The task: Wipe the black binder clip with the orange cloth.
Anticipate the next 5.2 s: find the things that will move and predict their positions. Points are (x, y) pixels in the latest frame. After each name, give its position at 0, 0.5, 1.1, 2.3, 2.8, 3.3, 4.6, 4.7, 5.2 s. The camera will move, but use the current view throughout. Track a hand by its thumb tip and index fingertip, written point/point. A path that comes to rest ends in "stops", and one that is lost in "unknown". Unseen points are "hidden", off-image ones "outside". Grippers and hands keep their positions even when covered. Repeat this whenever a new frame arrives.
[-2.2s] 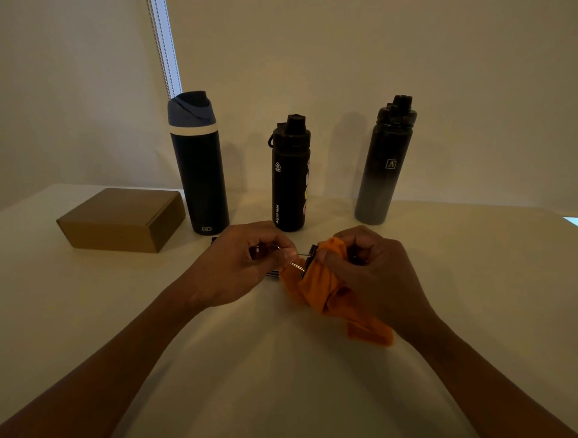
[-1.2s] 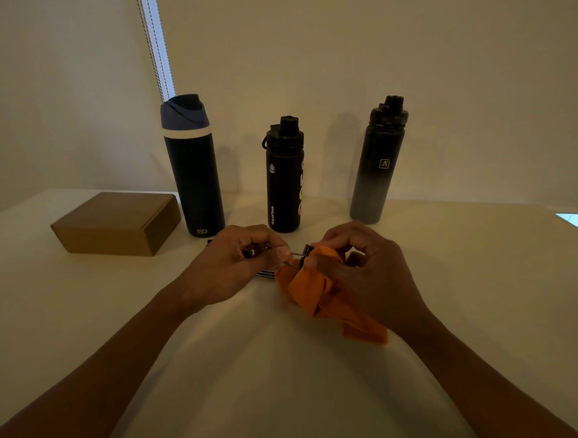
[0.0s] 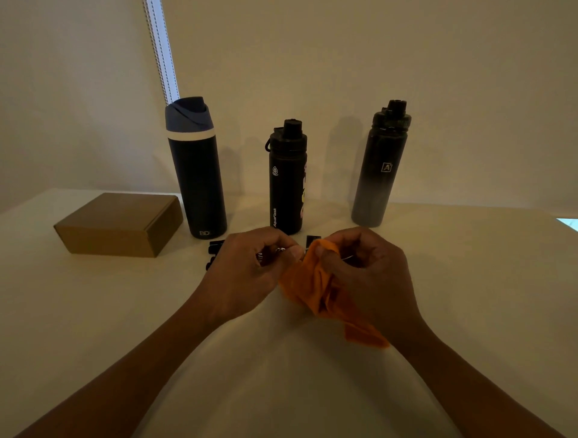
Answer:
black binder clip: (312, 241) (307, 239) (317, 244) (299, 239) (311, 247) (314, 249) (318, 244) (317, 247) (310, 241)
orange cloth: (322, 290) (320, 293) (335, 292) (334, 293) (327, 297) (327, 301) (325, 292) (326, 290) (315, 297)
left hand: (295, 251)/(302, 249) (291, 240)/(296, 240) (291, 245)/(298, 243) (273, 244)/(276, 241) (289, 250)/(291, 244) (291, 249)/(293, 246) (299, 252)/(301, 250) (302, 255)/(303, 253) (288, 240)/(288, 240)
right hand: (323, 250)/(329, 244) (313, 263)/(324, 250) (334, 252)/(331, 241) (338, 252)/(336, 240) (324, 262)/(336, 250) (317, 269)/(331, 259) (326, 246)/(338, 247) (330, 242)/(340, 246) (315, 266)/(325, 260)

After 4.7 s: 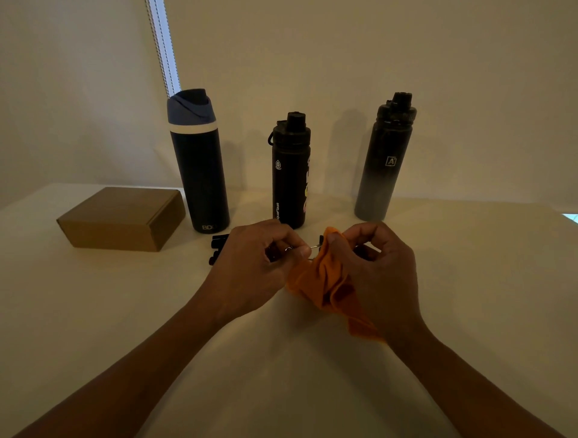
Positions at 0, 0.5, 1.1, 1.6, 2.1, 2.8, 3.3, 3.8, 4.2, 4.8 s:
black binder clip: (321, 241) (314, 236) (324, 241) (306, 241) (308, 244) (311, 234) (287, 243) (247, 280) (232, 286) (232, 286)
orange cloth: (330, 284) (319, 291) (325, 292) (327, 291) (331, 287) (326, 297) (336, 291) (344, 281) (348, 281) (342, 284)
left hand: (306, 250)/(306, 248) (292, 234)/(292, 234) (304, 249)/(306, 249) (279, 241)/(289, 239) (283, 249)/(294, 245) (280, 242)/(288, 241) (264, 237)/(269, 237) (244, 258)/(236, 260) (251, 237)/(242, 247) (272, 239)/(271, 226)
right hand: (334, 236)/(344, 240) (319, 261)/(329, 254) (324, 250)/(332, 247) (324, 259)/(332, 245) (323, 253)/(333, 242) (317, 279)/(332, 264) (334, 256)/(348, 252) (362, 233)/(364, 235) (368, 230)/(367, 232) (360, 195)/(398, 190)

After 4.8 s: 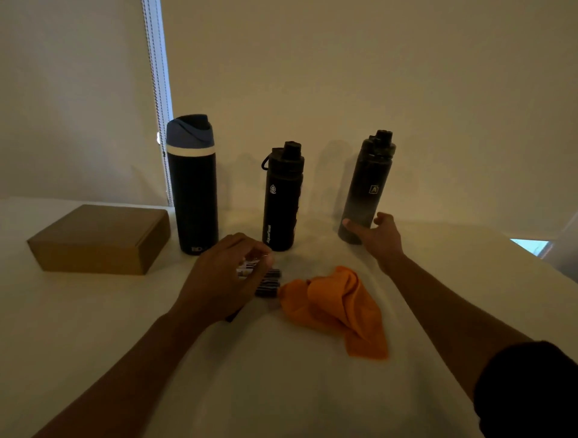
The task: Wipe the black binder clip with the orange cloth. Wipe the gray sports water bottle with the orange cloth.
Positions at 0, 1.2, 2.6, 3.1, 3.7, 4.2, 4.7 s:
orange cloth: (338, 306) (338, 306) (337, 311) (339, 308) (366, 283) (352, 297) (344, 304)
gray gradient sports water bottle: (367, 190) (299, 256) (256, 250) stops
left hand: (269, 263)/(268, 250) (230, 216)/(255, 224) (236, 225)/(244, 219) (234, 225)/(242, 218) (235, 225)/(242, 218) (234, 225)/(243, 220) (239, 225)/(247, 222)
right hand: (346, 220)/(378, 215) (299, 309)/(299, 278) (334, 297)/(352, 305) (338, 276)/(331, 286) (380, 226)/(375, 233) (356, 231)/(342, 249) (347, 255)/(353, 237)

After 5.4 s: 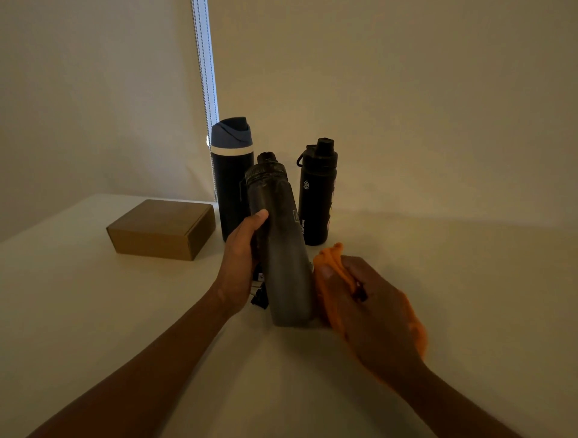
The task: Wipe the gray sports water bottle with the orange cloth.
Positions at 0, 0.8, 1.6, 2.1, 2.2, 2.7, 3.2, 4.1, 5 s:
orange cloth: (332, 289) (312, 285) (282, 279) (341, 200) (314, 220) (273, 305) (288, 266) (276, 326) (303, 198)
gray gradient sports water bottle: (282, 243) (254, 227) (267, 234) (291, 262) (285, 259) (267, 240) (275, 246) (279, 250) (282, 256)
left hand: (264, 217)/(272, 215) (228, 199)/(256, 209) (244, 195)/(275, 206) (280, 220)/(306, 227) (271, 217)/(296, 223) (248, 205)/(273, 213) (253, 212)/(282, 222) (258, 213)/(286, 222) (259, 214)/(287, 217)
right hand: (332, 273)/(329, 269) (297, 346)/(279, 281) (315, 356)/(274, 290) (333, 251)/(336, 200) (313, 273)/(311, 213) (314, 352)/(264, 318) (315, 324)/(283, 273) (321, 373)/(268, 338) (313, 230)/(303, 202)

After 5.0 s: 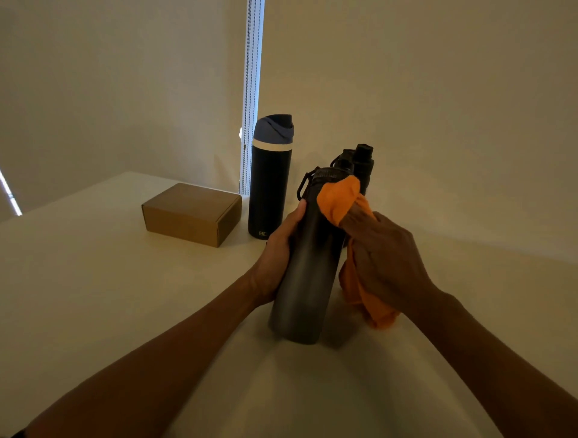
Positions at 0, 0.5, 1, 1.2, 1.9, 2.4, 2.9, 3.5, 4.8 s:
orange cloth: (343, 200) (305, 318) (329, 263) (343, 210) (305, 318) (310, 326) (350, 195) (361, 277) (310, 326)
left hand: (297, 211)/(322, 217) (296, 213)/(333, 231) (294, 212)/(317, 221) (295, 214)/(324, 226) (299, 211)/(337, 228) (298, 212)/(336, 233) (299, 215)/(327, 224) (295, 209)/(319, 213) (297, 208)/(333, 229)
right hand: (350, 233)/(342, 204) (339, 358)/(299, 331) (346, 320)/(325, 272) (354, 245)/(344, 213) (337, 357)/(302, 329) (344, 364)/(305, 328) (359, 222)/(352, 191) (356, 217)/(347, 207) (341, 351)/(310, 338)

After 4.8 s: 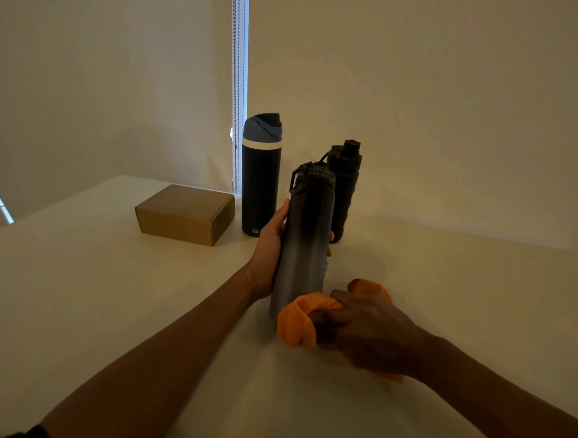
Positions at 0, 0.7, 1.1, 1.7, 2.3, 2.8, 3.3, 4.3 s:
orange cloth: (303, 318) (347, 192) (357, 261) (308, 326) (324, 230) (327, 206) (352, 196) (308, 307)
left hand: (287, 204)/(323, 223) (286, 206)/(316, 213) (286, 206)/(319, 217) (288, 203)/(323, 221) (288, 207)/(315, 213) (290, 207)/(313, 207) (288, 213)/(312, 216) (286, 201)/(311, 214)
right hand: (334, 341)/(303, 330) (362, 220)/(350, 191) (351, 217)/(338, 197) (337, 356)/(314, 339) (332, 262)/(323, 230) (315, 254)/(321, 229) (349, 229)/(349, 219) (333, 330)/(308, 313)

